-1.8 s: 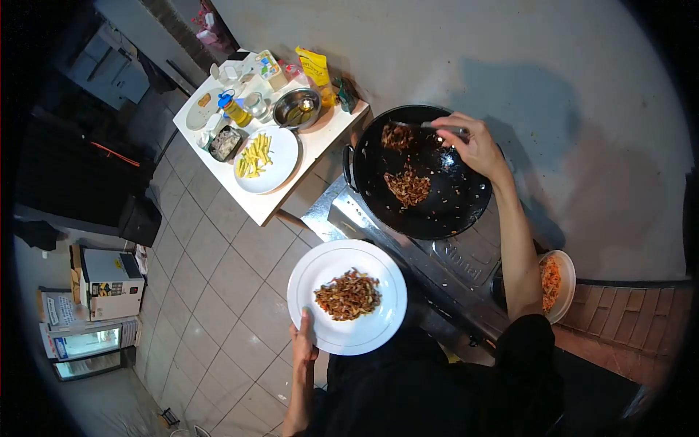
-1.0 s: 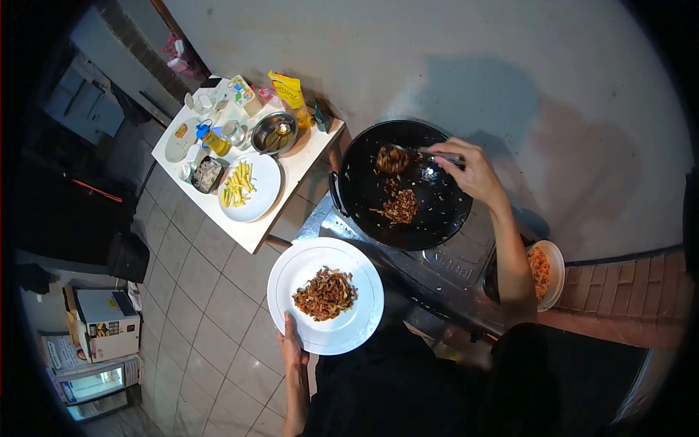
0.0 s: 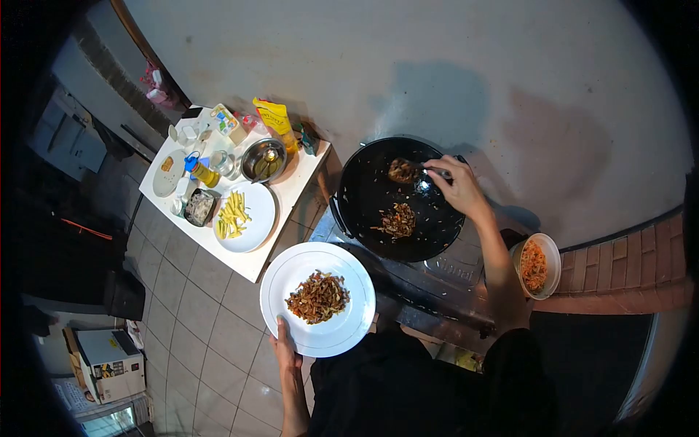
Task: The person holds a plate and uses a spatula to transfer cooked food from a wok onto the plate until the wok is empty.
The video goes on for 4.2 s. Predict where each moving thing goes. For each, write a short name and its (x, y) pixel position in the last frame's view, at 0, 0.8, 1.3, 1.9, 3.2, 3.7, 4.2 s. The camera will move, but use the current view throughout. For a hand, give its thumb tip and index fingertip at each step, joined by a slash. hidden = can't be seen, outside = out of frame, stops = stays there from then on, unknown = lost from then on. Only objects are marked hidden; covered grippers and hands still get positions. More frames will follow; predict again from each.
white round plate: (318, 299) (305, 280) (303, 280) (307, 277) (370, 310) (377, 300) (376, 302)
slotted metal spatula: (418, 170) (441, 180) (439, 206) (411, 193) (412, 208) (420, 241) (410, 304)
left hand: (279, 316)/(283, 312) (262, 289)/(268, 285) (262, 284)/(268, 281) (265, 281)/(270, 281) (332, 325)/(338, 321) (338, 315)/(344, 311) (337, 318)/(346, 314)
right hand: (431, 172)/(428, 162) (440, 158)/(450, 159) (459, 169)/(464, 183) (440, 168)/(434, 175) (420, 193)/(416, 193) (425, 232)/(425, 222) (423, 324)/(418, 309)

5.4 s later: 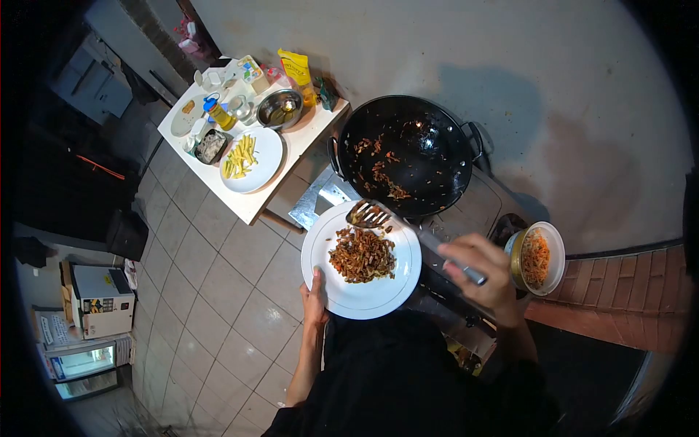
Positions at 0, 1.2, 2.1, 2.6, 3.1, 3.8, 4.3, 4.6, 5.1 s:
white round plate: (362, 260) (347, 261) (354, 262) stops
slotted metal spatula: (411, 229) (398, 146) (403, 159) (425, 146) (420, 172) (425, 148) (404, 156) (425, 181) (437, 153)
right hand: (445, 262)/(444, 242) (425, 162)/(419, 149) (442, 175)/(436, 159) (454, 165)/(447, 150) (442, 182)/(435, 167) (443, 169)/(440, 150) (428, 172)/(425, 155) (454, 191)/(445, 177) (447, 166)/(445, 151)

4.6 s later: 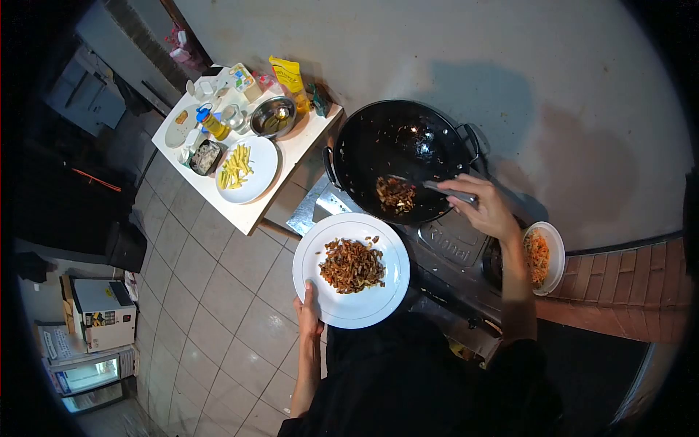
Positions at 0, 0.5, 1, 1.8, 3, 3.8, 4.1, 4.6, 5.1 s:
white round plate: (352, 271) (355, 269) (356, 268) (362, 267) (372, 268) (368, 264) stops
slotted metal spatula: (423, 188) (433, 159) (429, 184) (397, 202) (422, 178) (383, 239) (417, 183) (387, 202) (405, 225)
left hand: (309, 280)/(315, 278) (314, 277)/(316, 276) (313, 277)/(319, 274) (318, 272)/(327, 271) (327, 272)/(337, 273) (324, 269)/(334, 269) stops
right hand: (452, 196)/(443, 183) (445, 171)/(442, 156) (447, 199)/(442, 182) (400, 210)/(404, 197) (426, 173)/(428, 161) (396, 249)/(396, 233) (432, 177)/(437, 168) (387, 202)/(393, 189) (421, 249)/(424, 226)

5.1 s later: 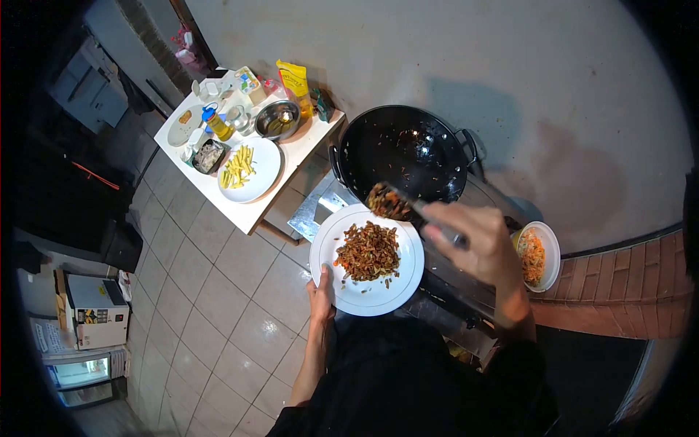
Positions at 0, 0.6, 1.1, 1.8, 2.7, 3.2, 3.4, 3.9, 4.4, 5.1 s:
white round plate: (367, 260) (365, 259) (368, 260) (368, 262) (378, 265) (387, 271) (385, 273) (363, 289) (341, 305) (355, 293)
slotted metal spatula: (413, 209) (408, 162) (407, 194) (451, 179) (432, 198) (437, 255) (438, 256) (386, 290) (339, 333) (385, 301)
left hand: (322, 264)/(333, 265) (323, 266)/(333, 267) (325, 264)/(336, 265) (325, 266)/(334, 264) (335, 267)/(343, 267) (344, 271)/(353, 272) (345, 276)/(350, 273) (319, 294)/(328, 290) (296, 310)/(307, 306) (310, 293)/(320, 289)
right hand: (428, 231)/(431, 209) (414, 170)/(412, 156) (414, 199)/(413, 183) (485, 203)/(489, 181) (431, 214)/(438, 200) (442, 267)/(450, 251) (450, 265)/(454, 250) (405, 291)/(410, 279) (358, 332)/(363, 321) (406, 297)/(412, 289)

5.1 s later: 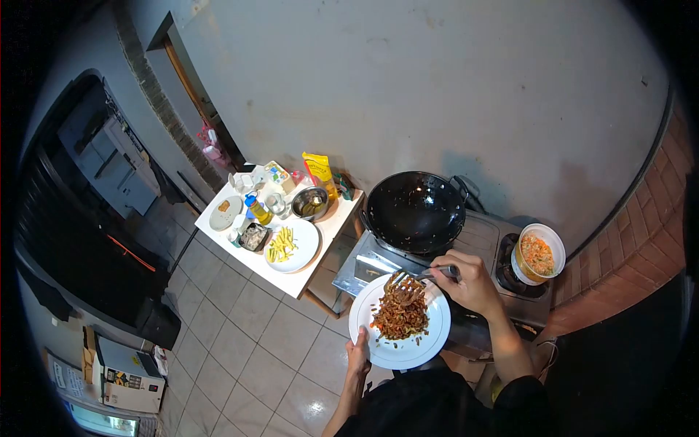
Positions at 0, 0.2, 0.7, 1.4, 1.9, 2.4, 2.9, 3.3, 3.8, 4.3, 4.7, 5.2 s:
white round plate: (400, 321) (400, 319) (398, 309) (396, 304) (393, 297) (382, 297) (374, 292) (375, 290) (376, 295) (381, 297) (388, 296) (392, 294)
slotted metal spatula: (421, 277) (424, 258) (424, 211) (416, 240) (416, 201) (401, 248) (402, 277) (397, 275) (401, 282) (412, 276) (422, 254) (426, 254)
left hand: (361, 326)/(369, 325) (362, 324)/(370, 322) (363, 316)/(369, 314) (361, 310)/(369, 310) (359, 306)/(364, 305) (346, 302)/(355, 304) (338, 293)/(347, 297) (339, 293)/(348, 297) (338, 300)/(347, 301) (344, 300)/(353, 302) (352, 301)/(360, 301) (359, 306)/(364, 305)
right hand: (433, 271)/(436, 264) (449, 246)/(451, 242) (427, 210)/(428, 204) (424, 253)/(423, 240) (436, 203)/(433, 195) (446, 251)/(440, 247) (430, 293)/(427, 282) (421, 289)/(425, 278) (425, 298)/(427, 293) (436, 298)/(439, 295) (449, 272)/(452, 270) (454, 269)/(457, 268)

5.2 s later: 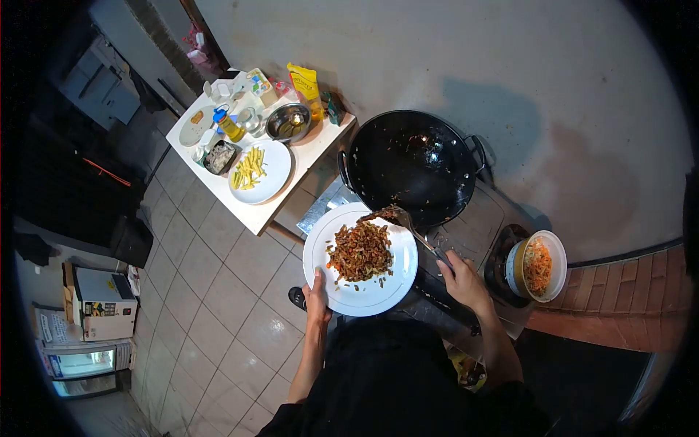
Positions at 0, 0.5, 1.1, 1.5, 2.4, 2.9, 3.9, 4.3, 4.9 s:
white round plate: (360, 259) (361, 261) (359, 265) (366, 279) (439, 269) (440, 259) stops
slotted metal spatula: (412, 229) (412, 230) (402, 239) (416, 252) (481, 267) (486, 243) (423, 173) (484, 214) (496, 267)
left hand: (319, 268)/(326, 264) (317, 269)/(327, 269) (319, 274)/(325, 271) (324, 282)/(332, 280) (405, 261)/(408, 267) (409, 253)/(406, 251) (404, 263)/(407, 261) (406, 266)/(409, 264) (408, 268)/(409, 266)
right hand: (440, 261)/(445, 259) (441, 260)/(446, 261) (429, 268)/(435, 274) (437, 283)/(443, 290) (487, 309)/(485, 312) (504, 284)/(502, 277) (435, 177)/(433, 174) (506, 226)/(506, 221) (531, 299)/(519, 290)

